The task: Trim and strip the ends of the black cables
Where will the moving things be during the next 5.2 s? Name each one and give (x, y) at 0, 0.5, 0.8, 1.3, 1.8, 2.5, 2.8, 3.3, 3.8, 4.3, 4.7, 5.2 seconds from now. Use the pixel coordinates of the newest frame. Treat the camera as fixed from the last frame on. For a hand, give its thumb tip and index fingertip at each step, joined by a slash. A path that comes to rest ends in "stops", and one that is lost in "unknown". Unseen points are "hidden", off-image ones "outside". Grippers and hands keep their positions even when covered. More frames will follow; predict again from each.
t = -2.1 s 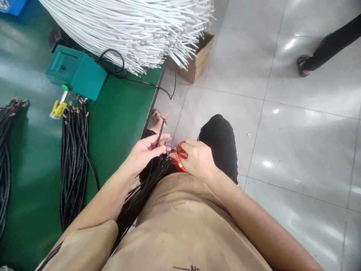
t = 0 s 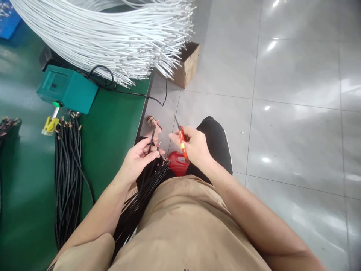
red-handled scissors: (182, 138) (167, 135) (173, 140) (173, 148) (173, 149) (173, 149) (174, 147) (173, 150) (173, 147) (175, 148) (173, 146) (179, 142)
single black cable: (147, 160) (148, 159) (149, 164) stops
left hand: (159, 151)/(158, 138) (152, 143)/(154, 132) (154, 145)/(150, 141) (155, 147)/(157, 137) (157, 149)/(159, 138) (159, 150)/(160, 140) (157, 148)/(159, 138) (154, 147)/(157, 136) (155, 149)/(159, 137) (156, 150)/(161, 137) (157, 150)/(160, 137) (155, 149)/(158, 135)
right hand: (171, 135)/(176, 142) (153, 140)/(155, 140) (161, 141)/(163, 145) (175, 148)/(176, 148) (177, 145)/(182, 152) (175, 146)/(183, 151) (169, 146)/(182, 154) (172, 149)/(178, 154) (176, 145)/(180, 148) (178, 147)/(184, 150) (177, 145)/(179, 145) (174, 143)/(183, 144)

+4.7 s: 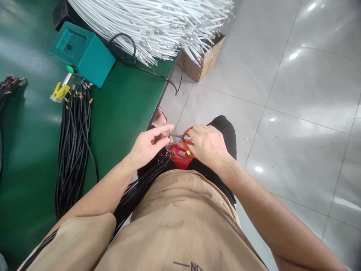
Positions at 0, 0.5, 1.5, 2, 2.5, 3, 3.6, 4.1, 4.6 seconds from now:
red-handled scissors: (184, 139) (192, 136) (218, 133) (216, 133) (221, 137) (200, 138) (201, 130) (202, 132) (191, 141)
bundle of black cables: (74, 146) (74, 146) (74, 146) (105, 152) (125, 179) (146, 181) (152, 166) (152, 160) (152, 161)
left hand: (169, 140)/(173, 127) (168, 139)/(172, 124) (109, 123)/(111, 108) (129, 149)/(96, 130) (145, 163)/(145, 148) (172, 146)/(174, 143) (182, 135)/(175, 133) (180, 138)/(172, 131) (178, 136)/(181, 126)
right hand: (189, 139)/(191, 139) (187, 136)/(195, 139) (219, 133)/(221, 133) (219, 133)/(220, 135) (224, 139)/(223, 139) (188, 133)/(188, 141) (183, 127)/(183, 132) (188, 134)/(183, 134) (190, 142)/(193, 148)

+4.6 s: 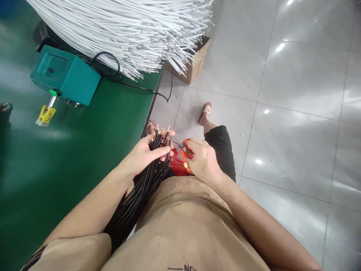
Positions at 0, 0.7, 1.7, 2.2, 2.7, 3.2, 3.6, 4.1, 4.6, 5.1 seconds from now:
red-handled scissors: (184, 150) (185, 149) (186, 152) (191, 149) (184, 153) (183, 150) (184, 150) (195, 136) (195, 135) (203, 136)
left hand: (170, 148)/(173, 136) (171, 149)/(173, 136) (171, 150)/(175, 139) (170, 149)/(172, 135) (171, 150)/(169, 136) (171, 151)/(172, 137) (170, 151)/(171, 136) (170, 149)/(170, 137) (169, 148)/(166, 142) (169, 154)/(167, 142)
right hand: (184, 150)/(187, 157) (189, 146)/(192, 151) (188, 150)/(194, 156) (181, 146)/(199, 157) (181, 151)/(187, 156) (184, 149)/(189, 153) (185, 150)/(192, 156) (183, 135)/(182, 138) (178, 135)/(177, 140) (188, 133)/(186, 135)

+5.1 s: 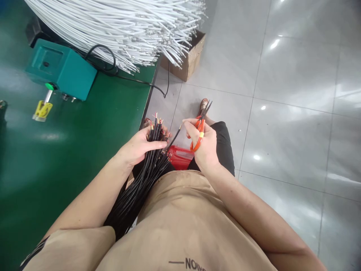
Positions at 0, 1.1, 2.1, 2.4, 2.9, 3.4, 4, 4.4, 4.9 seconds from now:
red-handled scissors: (201, 125) (181, 145) (185, 149) (186, 149) (186, 147) (187, 148) (183, 148) (185, 149) (187, 145)
left hand: (168, 145)/(166, 133) (169, 144)/(164, 131) (170, 147)/(168, 134) (171, 146)/(168, 134) (170, 144)/(166, 133) (170, 144)/(165, 133) (167, 144)/(165, 131) (166, 135)/(163, 131) (166, 151)/(171, 133)
right hand: (186, 123)/(184, 126) (185, 143)/(186, 147) (195, 151)/(196, 155) (192, 151)/(196, 156) (187, 146)/(190, 147) (189, 147)/(194, 152) (182, 147)/(187, 150) (190, 145)/(193, 150) (175, 145)/(174, 149)

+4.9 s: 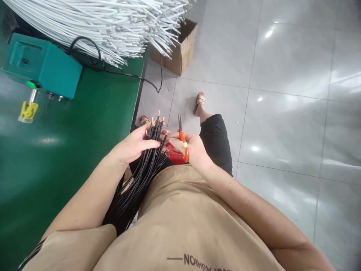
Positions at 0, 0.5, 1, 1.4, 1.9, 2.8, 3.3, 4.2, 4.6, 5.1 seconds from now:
red-handled scissors: (182, 138) (183, 135) (184, 135) (179, 138) (179, 136) (181, 126) (183, 128) (178, 136) (178, 138) (177, 140)
left hand: (161, 145)/(165, 127) (165, 141)/(164, 128) (165, 145)/(165, 129) (162, 145)/(166, 127) (163, 145)/(165, 128) (164, 139)/(164, 133) (163, 137)/(157, 132) (162, 137)/(159, 128) stops
right hand: (169, 139)/(169, 143) (168, 137)/(167, 139) (169, 134)/(170, 138) (167, 135)/(168, 138) (166, 137)/(167, 141) (166, 127)/(165, 130) (168, 129)/(166, 132) (181, 137)/(181, 136) (182, 138)/(184, 141) (182, 141)/(185, 144)

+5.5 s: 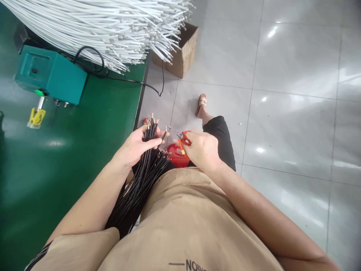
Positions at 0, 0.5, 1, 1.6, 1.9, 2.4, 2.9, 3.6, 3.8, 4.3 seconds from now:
red-handled scissors: (181, 139) (181, 126) (177, 135) (181, 138) (175, 147) (176, 147) (178, 146) (177, 147) (176, 148) (185, 134)
right hand: (178, 139)/(186, 144) (170, 129)/(168, 130) (167, 138)/(166, 141) (169, 136)/(171, 143) (177, 146)/(181, 149) (179, 145)/(184, 150) (179, 144)/(181, 144) (175, 146)/(182, 150) (175, 147)/(182, 151) (176, 132)/(181, 139)

